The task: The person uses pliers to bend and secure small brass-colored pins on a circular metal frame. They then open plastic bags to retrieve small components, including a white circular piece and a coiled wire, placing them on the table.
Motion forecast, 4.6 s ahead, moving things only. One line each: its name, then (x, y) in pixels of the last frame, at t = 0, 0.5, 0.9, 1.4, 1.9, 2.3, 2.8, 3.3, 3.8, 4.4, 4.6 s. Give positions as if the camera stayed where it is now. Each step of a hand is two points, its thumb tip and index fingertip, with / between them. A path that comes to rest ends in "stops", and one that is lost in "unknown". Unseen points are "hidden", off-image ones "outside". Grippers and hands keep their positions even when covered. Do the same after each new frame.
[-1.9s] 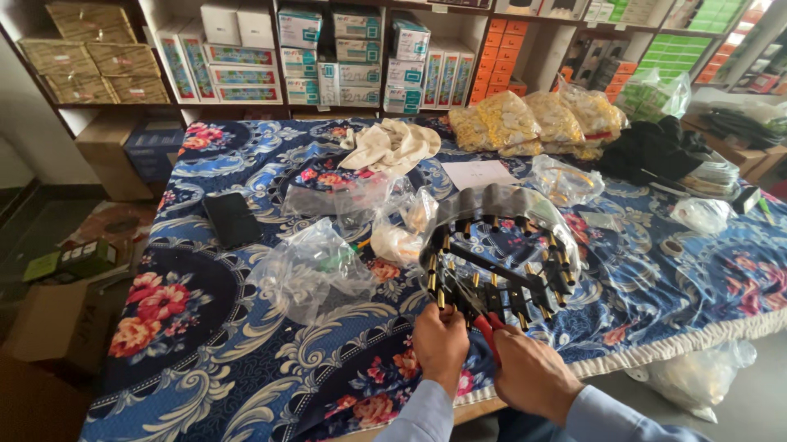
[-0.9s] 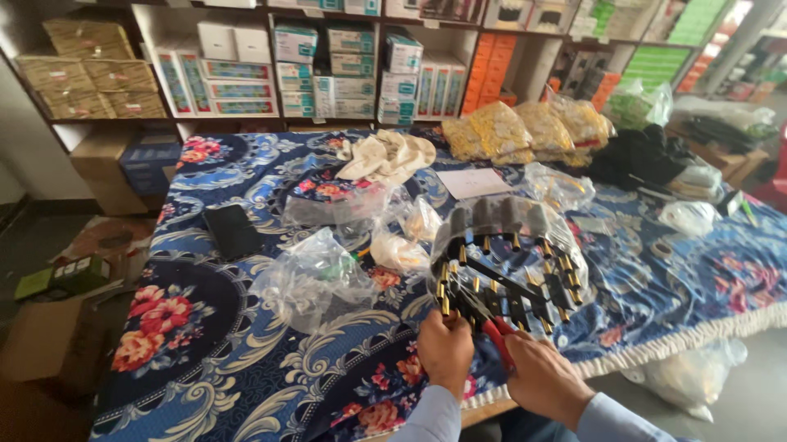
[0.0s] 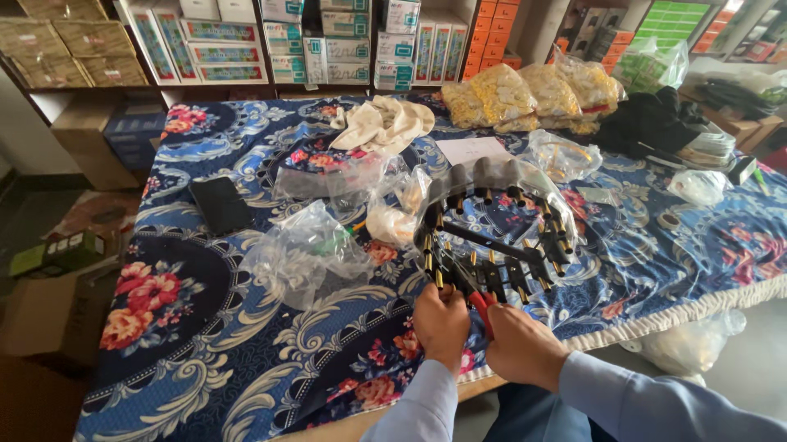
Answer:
red-handled pliers: (480, 298) (465, 281) (484, 293) (486, 300) (478, 302) (472, 295) (561, 371) (646, 267) (639, 263) (630, 257) (630, 257)
left hand: (458, 290)/(451, 294) (459, 290)/(452, 293) (454, 285)/(448, 290) (456, 291)/(449, 293) (456, 292)/(450, 294) (455, 290)/(451, 293) (452, 285)/(451, 288) (436, 286)/(446, 294) (445, 298)/(441, 294) (446, 290)/(420, 268) (440, 283)/(430, 287)
right hand: (500, 341)/(498, 331) (494, 338)/(502, 342) (499, 325)/(501, 317) (506, 354)/(500, 327) (498, 347)/(496, 331) (488, 328)/(489, 323) (590, 382)/(587, 377) (634, 283)/(643, 296) (611, 235)/(602, 213) (554, 274)/(576, 204) (553, 271)/(573, 203)

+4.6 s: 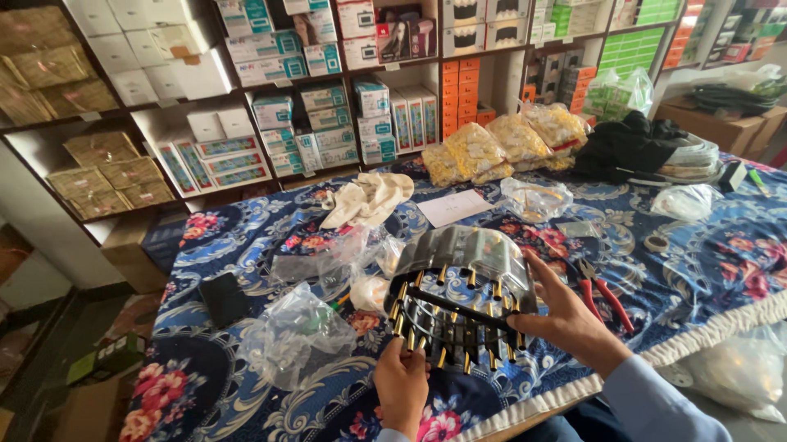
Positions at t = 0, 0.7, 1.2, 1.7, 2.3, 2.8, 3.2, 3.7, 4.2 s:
black circular metal frame with brass pins: (460, 296) (484, 330) (467, 327) (457, 327) (464, 327) (448, 321) (433, 321) stops
left hand: (423, 347)/(416, 352) (399, 352)/(384, 329) (388, 342)/(377, 315) (383, 358)/(371, 325) (377, 353)/(367, 321) (390, 357)/(360, 324) (381, 329)/(364, 311) (361, 331)/(347, 321) (381, 325)/(368, 311)
right hand: (511, 325)/(527, 252) (569, 354)/(549, 329) (546, 352)/(532, 347) (530, 367)/(519, 355) (534, 368)/(522, 360) (522, 349)/(503, 352) (494, 316)/(481, 336) (526, 325)/(522, 335) (512, 310)/(499, 300)

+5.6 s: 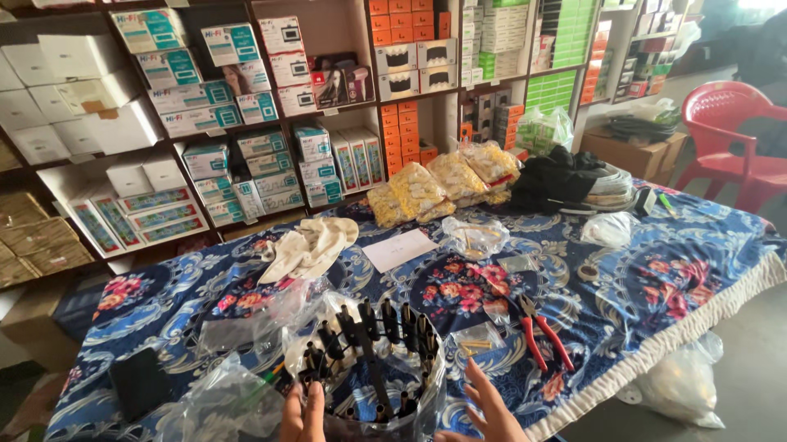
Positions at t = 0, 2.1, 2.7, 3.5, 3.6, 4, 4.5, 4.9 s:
black circular metal frame with brass pins: (366, 368) (417, 339) stops
plastic bag with white round piece and wire: (296, 354) (282, 358) (371, 441) outside outside outside outside outside
left hand: (322, 382)/(306, 365) (253, 369)/(267, 354) outside outside outside outside outside outside
right hand: (437, 428)/(468, 358) outside outside/(378, 433) outside outside outside outside outside

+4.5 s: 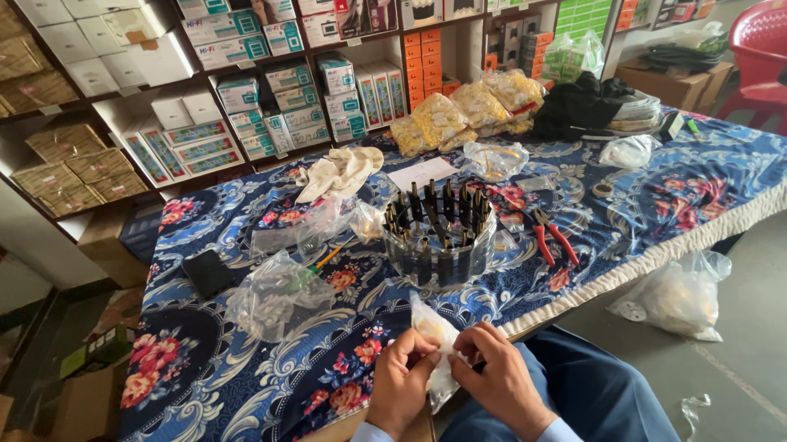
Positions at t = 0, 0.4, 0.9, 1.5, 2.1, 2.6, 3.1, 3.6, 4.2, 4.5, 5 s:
plastic bag with white round piece and wire: (435, 346) (446, 369) (449, 385) (453, 381) (449, 370) (454, 374) (452, 371) (446, 367) (453, 355) (443, 351) (453, 359)
left hand: (438, 354)/(432, 354) (452, 358)/(453, 345) (448, 365)/(445, 356) (446, 362)/(445, 352) (438, 344)/(434, 342) (427, 357)/(446, 328) (433, 349)/(429, 350) (423, 341)/(421, 344) (431, 337)/(416, 341) (408, 326)/(409, 334) (412, 327)/(413, 346)
right hand: (454, 362)/(459, 348) (461, 367)/(465, 353) (460, 365)/(459, 359) (470, 354)/(465, 346) (466, 353)/(460, 339) (475, 339)/(472, 338) (460, 356)/(476, 312) (460, 355)/(462, 341) (498, 318)/(495, 318) (484, 330)/(479, 304) (497, 313)/(486, 305)

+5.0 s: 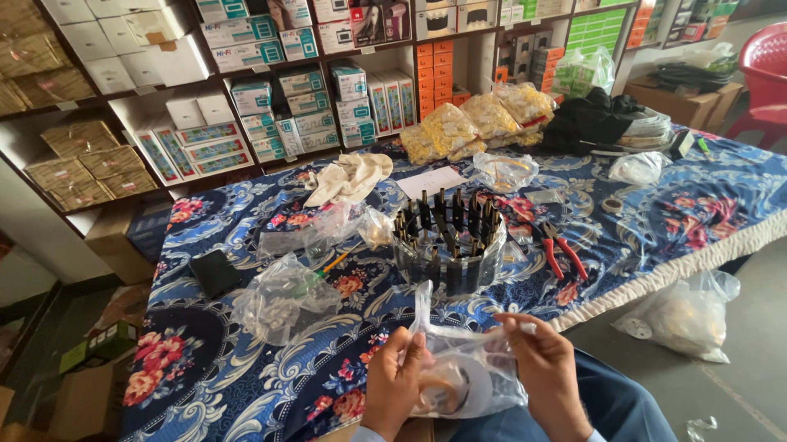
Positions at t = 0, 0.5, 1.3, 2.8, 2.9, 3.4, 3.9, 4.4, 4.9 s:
plastic bag with white round piece and wire: (460, 371) (470, 337) (431, 363) (438, 370) (435, 372) (444, 378) (436, 376) (389, 329) (388, 318)
left hand: (420, 337)/(420, 357) (440, 353)/(439, 346) (398, 331)/(406, 332) (389, 331)/(408, 331) (388, 333)/(406, 333) (392, 334)/(407, 336) (383, 327)/(399, 334) (375, 282)/(355, 278) (400, 334)/(395, 338)
right hand: (506, 326)/(495, 318) (550, 299)/(528, 291) (469, 369)/(472, 356) (485, 350)/(475, 352) (479, 357)/(472, 361) (485, 354)/(481, 343) (483, 341)/(474, 345) (426, 319)/(424, 327) (422, 328)/(420, 339)

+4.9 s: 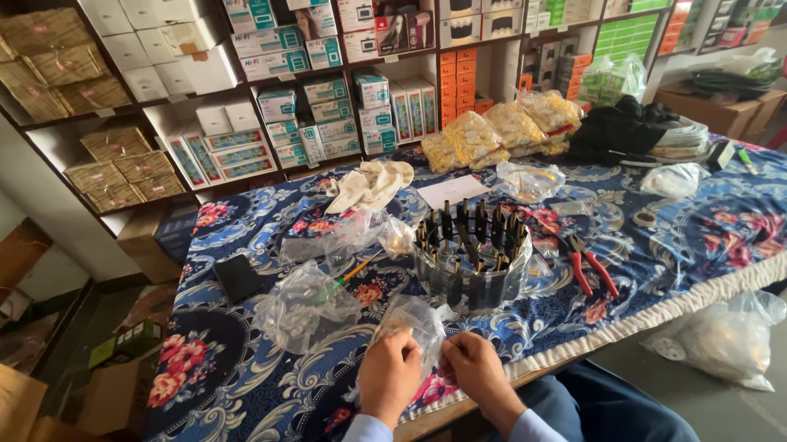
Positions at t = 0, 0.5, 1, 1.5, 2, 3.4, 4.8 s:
plastic bag with white round piece and wire: (409, 331) (415, 333) (415, 333) (415, 328) (408, 325) (416, 348) (420, 343)
left hand: (422, 349)/(416, 353) (417, 342)/(408, 348) (416, 344)/(405, 348) (434, 360)/(409, 342) (414, 350)/(405, 352) (373, 325)/(370, 334) (381, 354)/(380, 345)
right hand: (443, 343)/(442, 355) (445, 347)/(444, 355) (438, 347)/(442, 353) (429, 354)/(430, 345) (418, 352)/(421, 347) (476, 348)/(487, 328) (411, 323)/(405, 325)

